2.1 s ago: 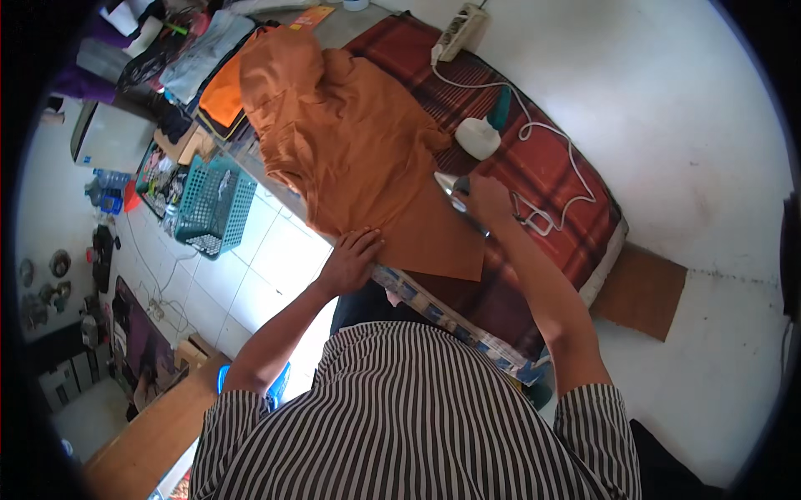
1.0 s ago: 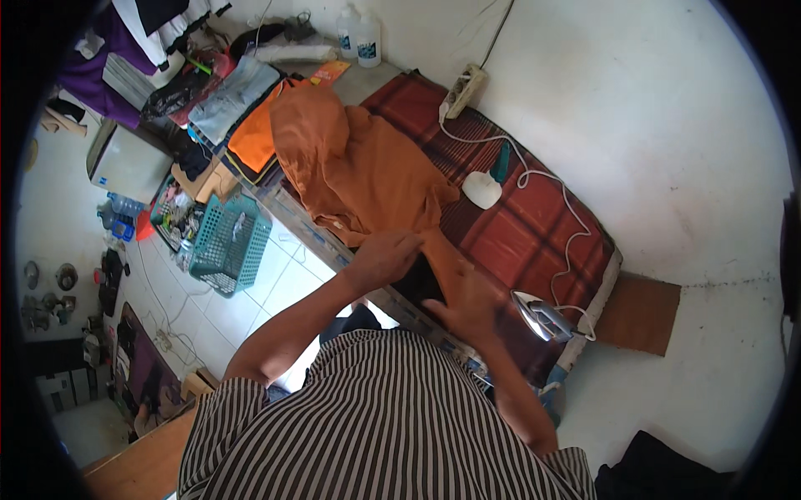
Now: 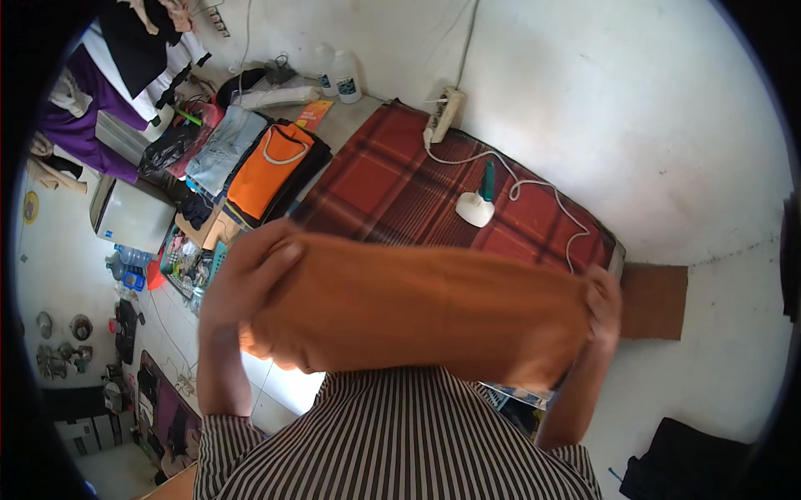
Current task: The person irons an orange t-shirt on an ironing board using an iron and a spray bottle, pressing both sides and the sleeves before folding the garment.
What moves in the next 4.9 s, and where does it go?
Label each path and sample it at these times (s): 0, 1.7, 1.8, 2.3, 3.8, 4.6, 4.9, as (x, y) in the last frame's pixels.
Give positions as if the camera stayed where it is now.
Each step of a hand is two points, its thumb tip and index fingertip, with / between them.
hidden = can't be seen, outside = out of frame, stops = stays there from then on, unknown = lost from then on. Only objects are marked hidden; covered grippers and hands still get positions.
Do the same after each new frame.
orange t-shirt: (419, 310) (389, 272) (388, 274) (393, 288) stops
white spray bottle with green trigger: (477, 204) (477, 204) (477, 204) (477, 204) (484, 316) (481, 182) (483, 183)
left hand: (295, 249)/(298, 248) (440, 279)/(442, 245) (442, 288)/(446, 252) (432, 269)/(428, 232) (388, 246)/(390, 225) (385, 244)/(388, 224) unknown
right hand: (586, 286)/(580, 290) (466, 297)/(462, 304) (462, 298)/(458, 306) (447, 268)/(459, 259) (457, 271)/(462, 277) (474, 161)/(489, 156) (502, 216)/(512, 189)

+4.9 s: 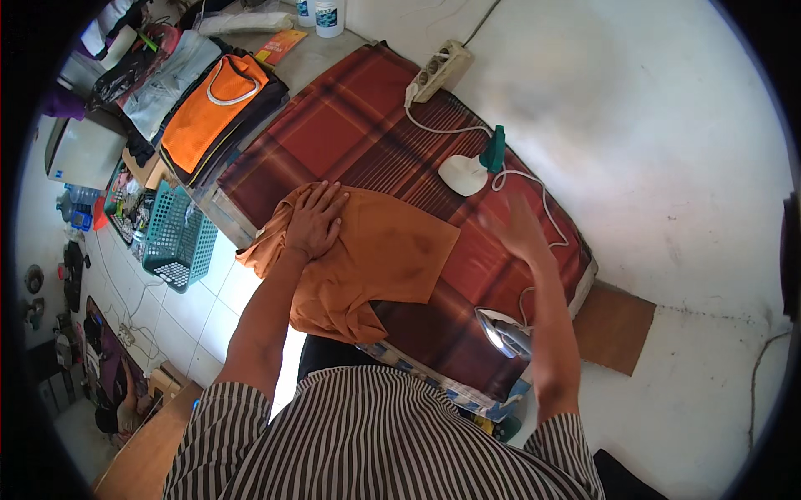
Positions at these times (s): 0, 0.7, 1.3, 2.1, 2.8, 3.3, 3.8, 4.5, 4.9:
silver clothes iron: (506, 334) (408, 264) (394, 220) (373, 250) (390, 211) (399, 282) (402, 280) (403, 231) (380, 215)
right hand: (484, 215)/(504, 186) (404, 263)/(422, 257) (390, 219)/(407, 206) (377, 243)/(395, 239) (392, 207)/(406, 194) (406, 296)/(410, 283) (409, 292)/(413, 281) (410, 230)/(422, 217) (383, 210)/(399, 199)

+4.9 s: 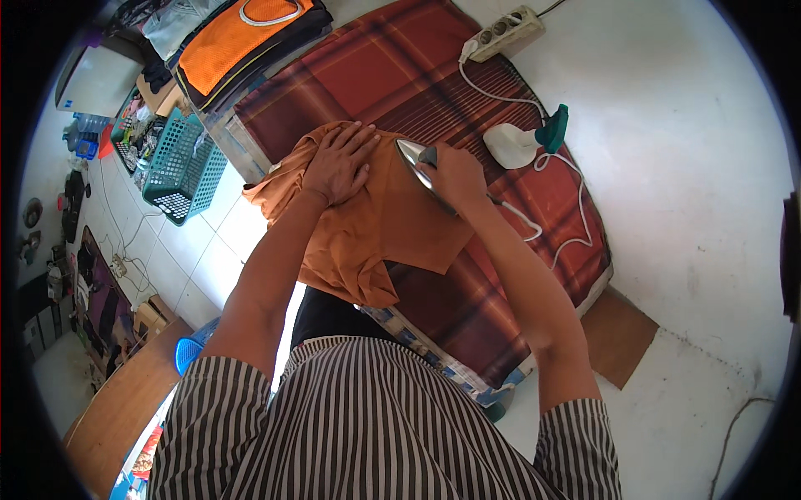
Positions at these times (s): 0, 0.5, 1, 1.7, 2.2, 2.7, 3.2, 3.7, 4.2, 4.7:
orange t-shirt: (363, 219) (363, 219) (363, 219) (353, 205) (236, 117) hidden hidden (382, 182) (381, 178) (367, 171)
silver clothes iron: (425, 171) (403, 234) (483, 239) (516, 335) stops
white spray bottle with green trigger: (519, 142) (519, 142) (519, 142) (519, 142) (519, 142) (519, 142) (519, 142) (519, 142) (518, 142) (571, 195)
left hand: (365, 164)/(378, 135) (367, 166)/(378, 136) (368, 166)/(377, 137) (395, 159)/(383, 162) unknown
right hand: (420, 166)/(439, 159) (400, 235)/(420, 233) (487, 221)/(502, 225) (432, 277)/(460, 264) (402, 239)/(408, 230) (679, 385)/(675, 379) outside/(603, 499) (572, 249)/(565, 244) (509, 139)/(534, 135) (577, 192)/(583, 198)

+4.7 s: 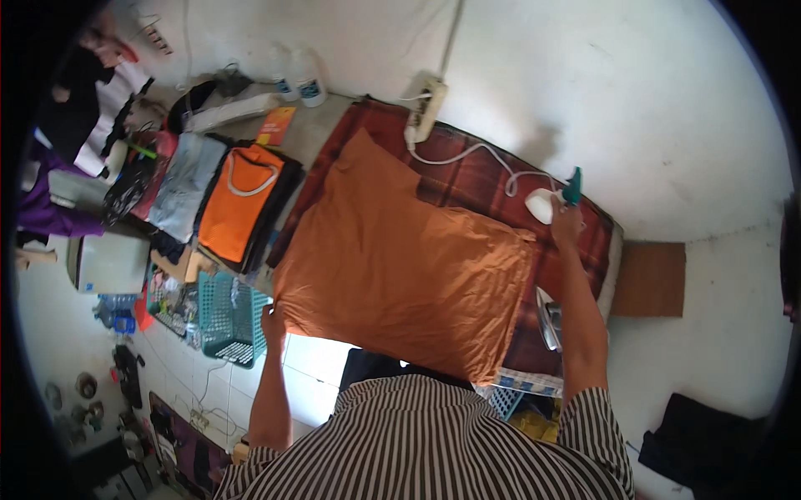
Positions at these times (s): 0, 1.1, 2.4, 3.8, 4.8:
orange t-shirt: (394, 265) (415, 287) (409, 277) (414, 266) (417, 266)
left hand: (277, 301)/(275, 306) (285, 329)/(292, 329) (291, 274)/(284, 274) (418, 197)/(425, 184) (438, 225)/(444, 213)
right hand: (554, 195)/(562, 195) (530, 363)/(527, 365) (509, 372)/(513, 372) (547, 242)/(550, 248) (527, 247)/(543, 246)

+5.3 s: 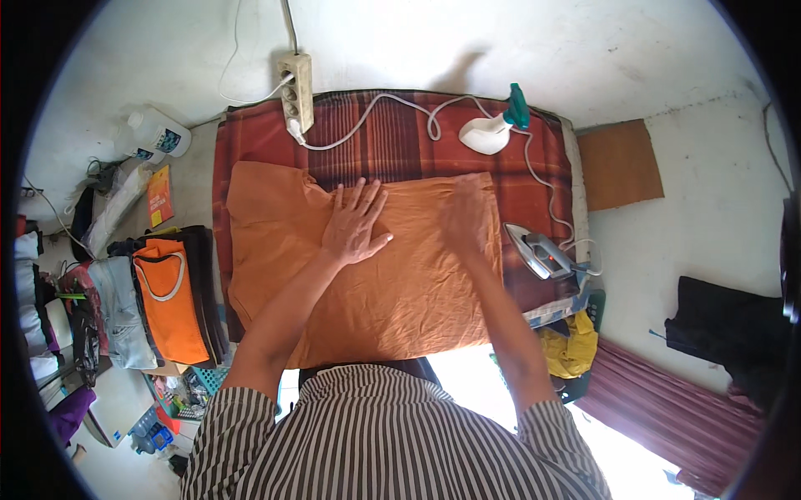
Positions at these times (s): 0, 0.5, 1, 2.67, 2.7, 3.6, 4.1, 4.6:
orange t-shirt: (365, 269) (368, 275) (358, 272) (362, 269) (362, 269) (354, 272) (346, 271) (332, 278)
silver clothes iron: (538, 252) (538, 252) (538, 252) (464, 201) (460, 204) (363, 203) (321, 229) (285, 253)
left hand: (389, 234)/(384, 191) (380, 230)/(374, 191) (328, 346)/(301, 331) (364, 236)/(348, 202) (364, 237)/(348, 202) (313, 199)/(309, 190) (236, 225)/(227, 225) (241, 255)/(222, 250)
right hand: (440, 204)/(459, 177) (463, 300)/(481, 274) (471, 312)/(486, 286) (453, 205)/(462, 185) (451, 209)/(461, 188) (350, 208)/(362, 188) (312, 236)/(317, 219) (284, 260)/(284, 245)

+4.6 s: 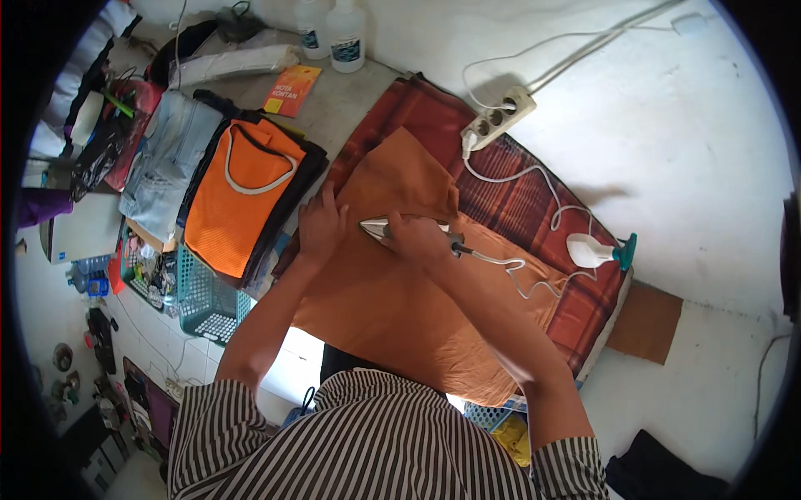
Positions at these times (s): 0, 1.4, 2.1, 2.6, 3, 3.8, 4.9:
silver clothes iron: (400, 235) (345, 247) (389, 301) (512, 356) (473, 351) (391, 316) (441, 283)
left hand: (345, 201)/(333, 183) (288, 298)/(278, 299) (325, 291)/(312, 272) (338, 281)/(316, 261) (359, 283)/(334, 262) (316, 280)/(302, 257) (352, 231)/(343, 199)
right hand: (387, 237)/(398, 226) (337, 263)/(338, 241) (385, 327)/(378, 308) (507, 372)/(506, 365) (464, 360)/(477, 346) (374, 319)/(382, 301) (430, 282)/(449, 273)

